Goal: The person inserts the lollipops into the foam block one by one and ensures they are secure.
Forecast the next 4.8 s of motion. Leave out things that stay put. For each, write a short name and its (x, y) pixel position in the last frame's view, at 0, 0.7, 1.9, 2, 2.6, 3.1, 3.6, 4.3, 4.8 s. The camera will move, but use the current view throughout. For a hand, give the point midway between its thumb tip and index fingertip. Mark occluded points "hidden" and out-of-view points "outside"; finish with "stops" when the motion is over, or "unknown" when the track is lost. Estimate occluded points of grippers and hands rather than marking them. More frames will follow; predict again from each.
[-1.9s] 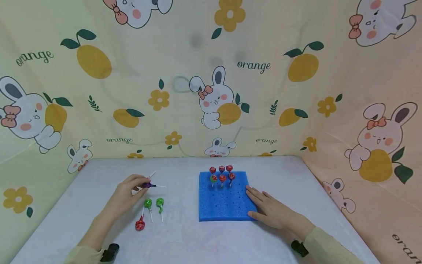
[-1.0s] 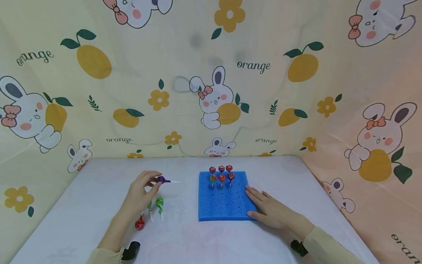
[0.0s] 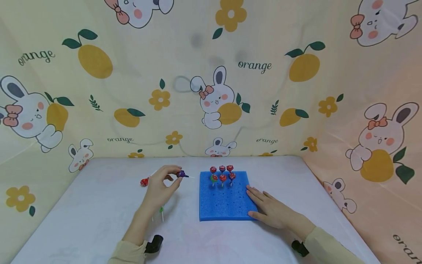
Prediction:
purple lollipop: (182, 174) (197, 174) (218, 177) (222, 178) (229, 181) (231, 183) (231, 183) (233, 185) (233, 186)
left hand: (186, 174) (202, 173) (228, 178) (229, 178) (237, 183) (239, 185) (238, 185) stops

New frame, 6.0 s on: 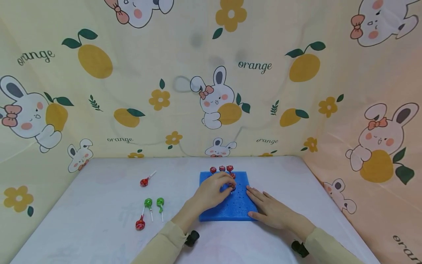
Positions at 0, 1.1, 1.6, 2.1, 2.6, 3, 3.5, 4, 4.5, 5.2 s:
red lollipop: (144, 182) (144, 182) (144, 182) (144, 182) (144, 182) (145, 182) (145, 181) (144, 180) (147, 176) (157, 173)
left hand: (238, 186) (199, 178) (176, 177) (158, 177) (149, 178) (150, 181) (151, 183) (150, 182) (153, 177) (162, 173)

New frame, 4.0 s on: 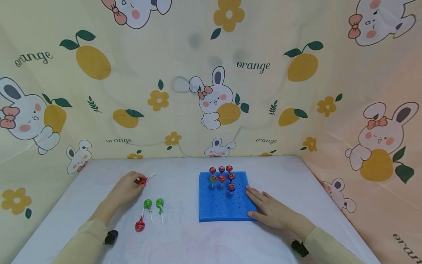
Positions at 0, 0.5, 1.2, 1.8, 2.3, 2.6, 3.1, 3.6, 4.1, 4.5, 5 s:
red lollipop: (143, 181) (147, 177) (156, 173) (167, 173) (179, 176) (189, 177) (205, 179) (217, 182) (224, 197) (237, 220) (242, 227)
left hand: (149, 183) (152, 178) (161, 174) (173, 174) (187, 176) (197, 177) (213, 179) (224, 183) (227, 186) (235, 200) (267, 257)

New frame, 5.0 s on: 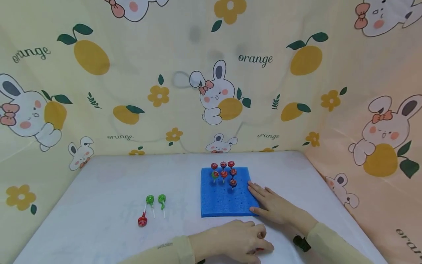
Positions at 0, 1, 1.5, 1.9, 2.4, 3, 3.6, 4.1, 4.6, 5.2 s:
red lollipop: (243, 223) (254, 240) (252, 215) (244, 189) (230, 176) (225, 179) (225, 179) (225, 179) (225, 182) (225, 183)
left hand: (269, 253) (266, 243) (261, 218) (252, 190) (236, 177) (232, 182) stops

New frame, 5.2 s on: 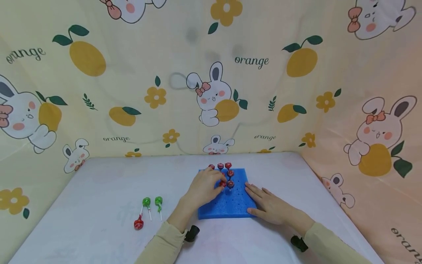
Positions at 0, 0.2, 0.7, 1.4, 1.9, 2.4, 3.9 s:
green lollipop: (158, 202) (158, 202) (158, 202) (158, 202) (158, 202) (159, 199) (170, 186)
left hand: (229, 184) (230, 181) (217, 174) (179, 179) (166, 193) (164, 201) (179, 188)

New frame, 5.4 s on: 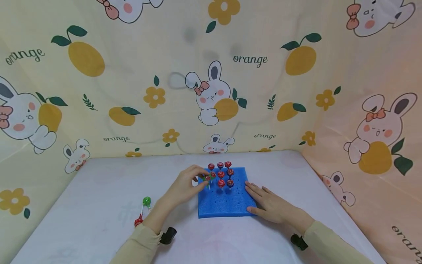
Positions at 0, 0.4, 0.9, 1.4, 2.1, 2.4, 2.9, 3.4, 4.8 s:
left hand: (213, 179) (215, 181) (217, 180) (217, 184) (217, 184) (213, 182) (192, 180) (168, 187) (155, 197)

